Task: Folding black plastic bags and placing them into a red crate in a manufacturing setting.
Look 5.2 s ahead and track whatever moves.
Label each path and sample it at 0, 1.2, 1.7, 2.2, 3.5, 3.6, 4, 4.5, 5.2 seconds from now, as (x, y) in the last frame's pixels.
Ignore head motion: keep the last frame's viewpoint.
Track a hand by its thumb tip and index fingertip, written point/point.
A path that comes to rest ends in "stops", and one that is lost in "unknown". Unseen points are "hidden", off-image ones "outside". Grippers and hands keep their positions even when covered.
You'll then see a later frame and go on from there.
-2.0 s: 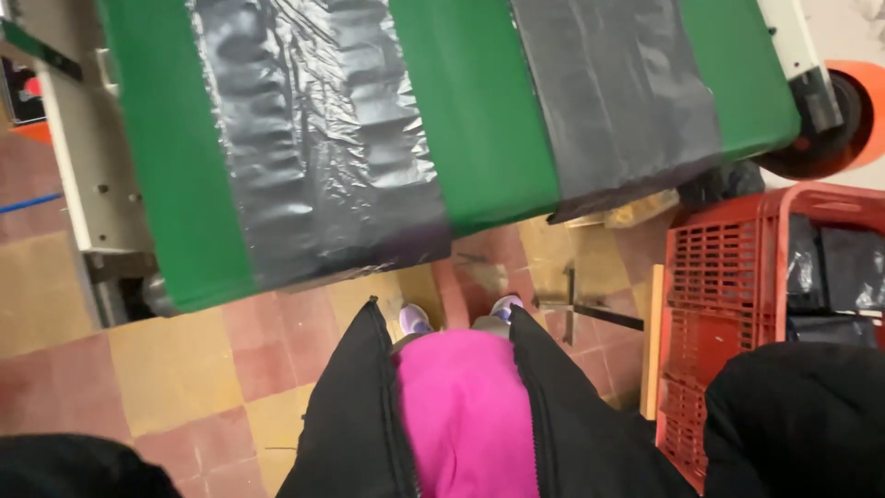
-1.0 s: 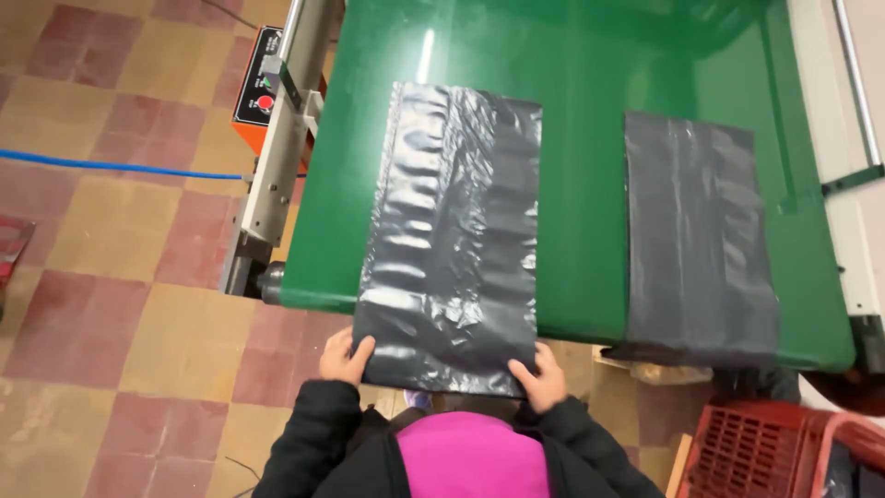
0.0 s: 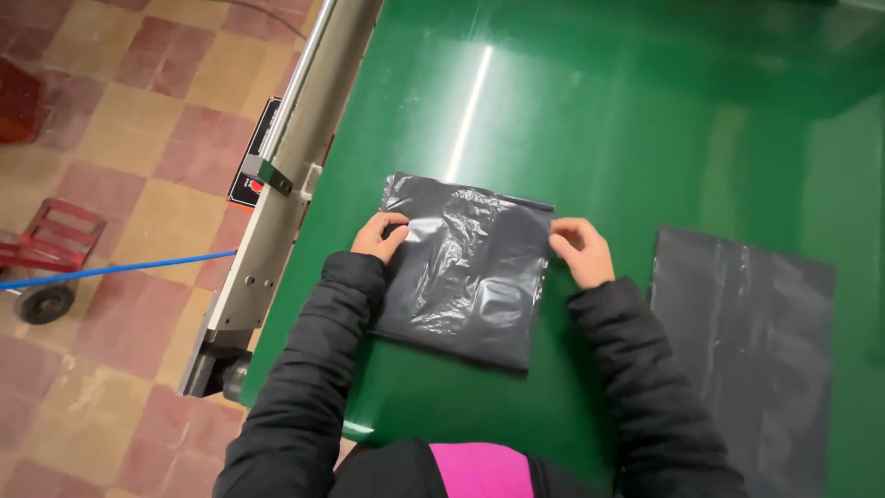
black plastic bag: (463, 273) (474, 286) (470, 310) (475, 358) (467, 283) stops
black plastic bag: (743, 362) (743, 362) (743, 362) (743, 362) (688, 384) (684, 386) (696, 328) (668, 284) (678, 285)
left hand: (405, 229)/(406, 222) (399, 240)/(396, 227) (458, 306)/(442, 262) (436, 393)/(438, 385) outside outside (646, 295)/(642, 300) (616, 217)/(596, 217) (582, 210)/(624, 230)
right hand: (554, 237)/(555, 226) (530, 326)/(525, 317) (463, 303)/(487, 262) (450, 413)/(437, 388) outside outside (824, 374)/(827, 356) (759, 232)/(800, 206) (770, 257)/(772, 253)

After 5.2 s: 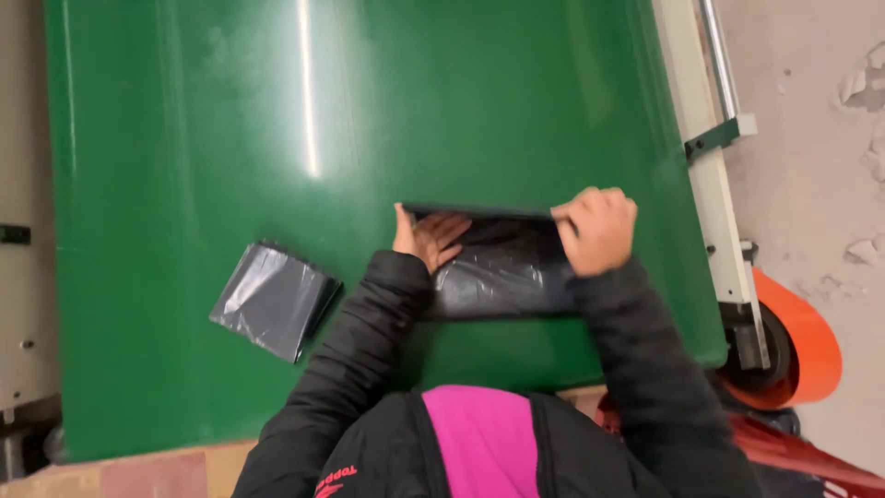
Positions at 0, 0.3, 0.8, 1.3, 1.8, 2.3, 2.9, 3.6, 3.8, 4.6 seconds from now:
black plastic bag: (274, 300) (274, 300) (274, 300) (274, 300) (274, 300) (314, 281) (558, 432) (699, 418) (760, 461) hidden
black plastic bag: (495, 260) (511, 269) (513, 296) (529, 294) (484, 315) (347, 292) (562, 421) (707, 413) (765, 456) hidden
black plastic bag: hidden hidden hidden hidden hidden hidden hidden (296, 231) (296, 231) (288, 275)
left hand: (400, 201)/(452, 208) (410, 227)/(438, 226) (459, 336)/(455, 330) (503, 278)/(485, 269) (449, 321)/(440, 305) (319, 260)/(292, 254) (544, 403)/(563, 387) (454, 366)/(455, 348) (440, 401)/(437, 370) (278, 398)/(271, 379)
right hand: (558, 218)/(557, 215) (567, 303)/(561, 298) (488, 356)/(478, 335) (548, 319)/(540, 301) (488, 318)/(506, 293) (350, 296)/(372, 270) (559, 422)/(586, 404) (696, 441)/(703, 440) (744, 441)/(753, 437) (399, 363)/(400, 356)

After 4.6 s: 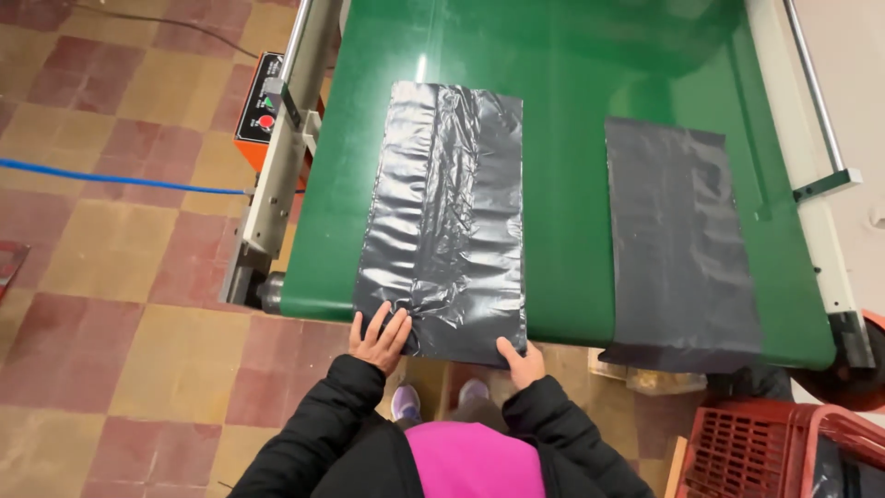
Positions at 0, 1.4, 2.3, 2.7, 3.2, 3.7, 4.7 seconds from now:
black plastic bag: (448, 221) (435, 216) (412, 264) (414, 268) (410, 280) (433, 282) (438, 234)
black plastic bag: (680, 243) (680, 243) (680, 243) (680, 243) (680, 243) (680, 243) (662, 273)
left hand: (403, 337)/(408, 313) (382, 151)/(358, 133) (336, 228)/(319, 206) (405, 280)/(401, 231) (363, 338)/(371, 330) (400, 264)/(382, 267) (657, 323)/(658, 315)
right hand: (502, 339)/(499, 335) (486, 174)/(494, 161) (453, 306)/(452, 286) (417, 272)/(443, 231) (383, 352)/(360, 326) (468, 304)/(441, 297) (762, 376)/(777, 348)

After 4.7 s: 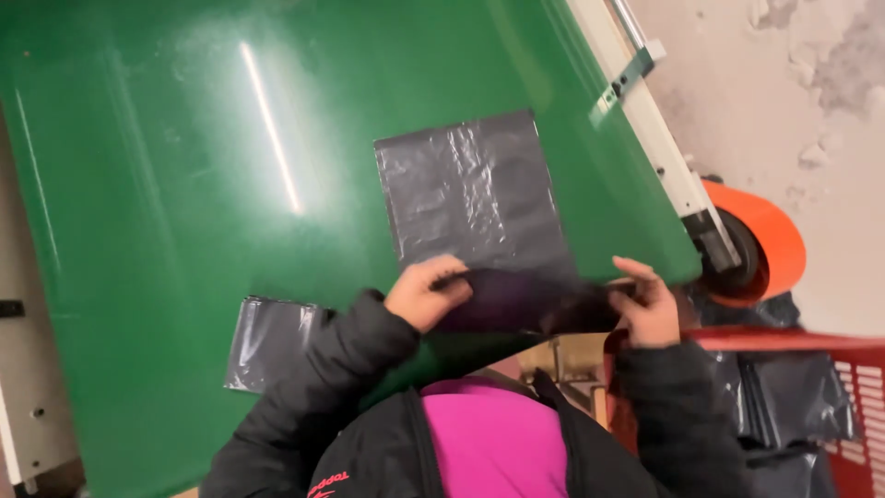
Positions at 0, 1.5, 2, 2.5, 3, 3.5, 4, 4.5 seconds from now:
black plastic bag: (274, 343) (274, 343) (274, 343) (274, 343) (246, 212) (274, 217) (539, 337) outside
black plastic bag: (484, 228) (487, 175) (497, 190) (514, 188) (341, 210) (310, 225) (524, 322) outside
left hand: (466, 289)/(468, 280) (430, 212)/(407, 171) (471, 180)/(476, 203) (478, 160)/(459, 153) (280, 207)/(263, 201) (277, 204)/(250, 206) (508, 323)/(540, 310) outside
right hand: (612, 297)/(619, 265) (549, 199)/(542, 191) (489, 243)/(482, 234) (524, 211)/(522, 211) (352, 219)/(362, 199) (302, 221)/(325, 180) (536, 342)/(563, 296) outside

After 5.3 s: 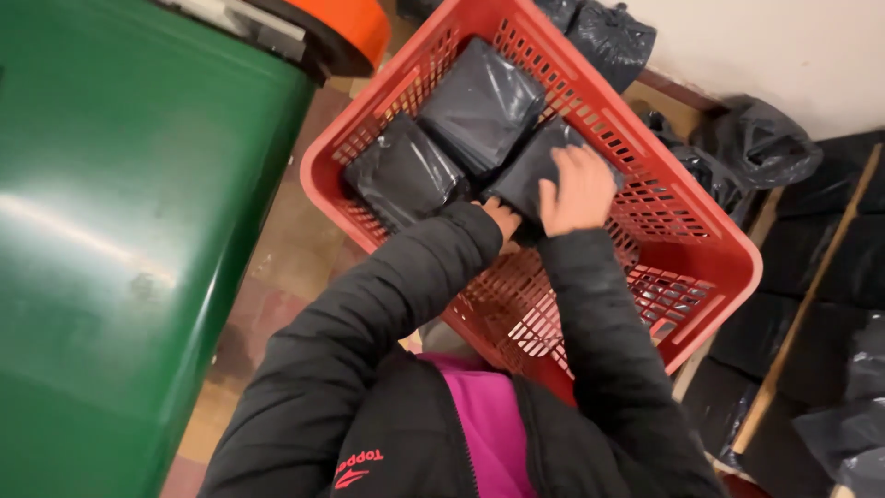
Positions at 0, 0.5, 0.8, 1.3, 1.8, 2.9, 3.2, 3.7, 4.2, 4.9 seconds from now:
black plastic bag: (553, 173) (508, 180) stops
black plastic bag: hidden outside outside outside outside (60, 484) (63, 474) outside outside (126, 426)
left hand: (515, 252)/(513, 224) (505, 254)/(507, 250) (309, 422)/(292, 406) outside outside outside outside outside outside (54, 493)/outside
right hand: (542, 180)/(557, 149) (491, 173)/(497, 138) (537, 143)/(537, 123) (282, 439)/(284, 418) outside/(195, 486) outside outside outside outside (166, 421)/(166, 419)

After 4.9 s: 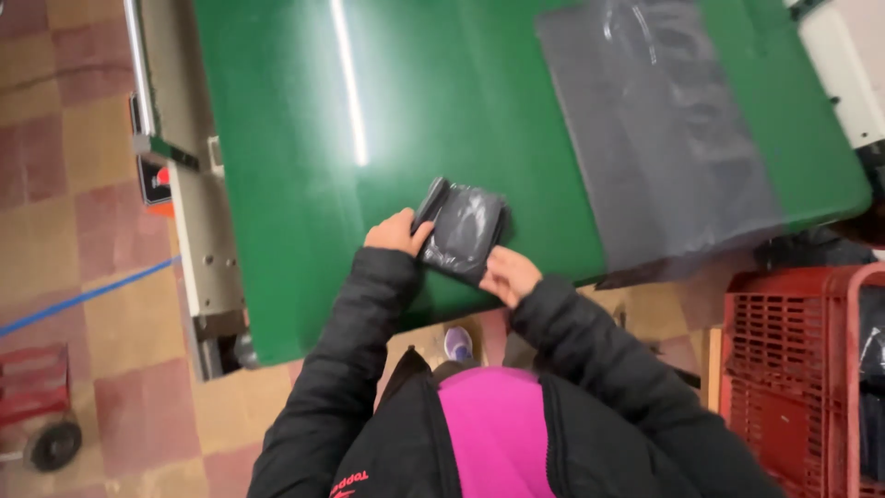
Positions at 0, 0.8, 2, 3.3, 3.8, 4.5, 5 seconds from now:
black plastic bag: (460, 231) (444, 237) (444, 237) (444, 237) (444, 237) (493, 176) (464, 178)
black plastic bag: (657, 136) (643, 154) (619, 111) (655, 116) (681, 117) (511, 184) (468, 190)
left hand: (431, 223)/(409, 227) (672, 275)/(694, 259) (654, 98)/(643, 72) (643, 78)/(649, 124) (680, 74)/(664, 77) (477, 164)/(456, 165) (468, 161)/(438, 150)
right hand: (489, 260)/(482, 257) (783, 242)/(762, 228) outside (694, 147)/(684, 142) (711, 149)/(715, 149) (529, 179)/(538, 150) (515, 178)/(530, 134)

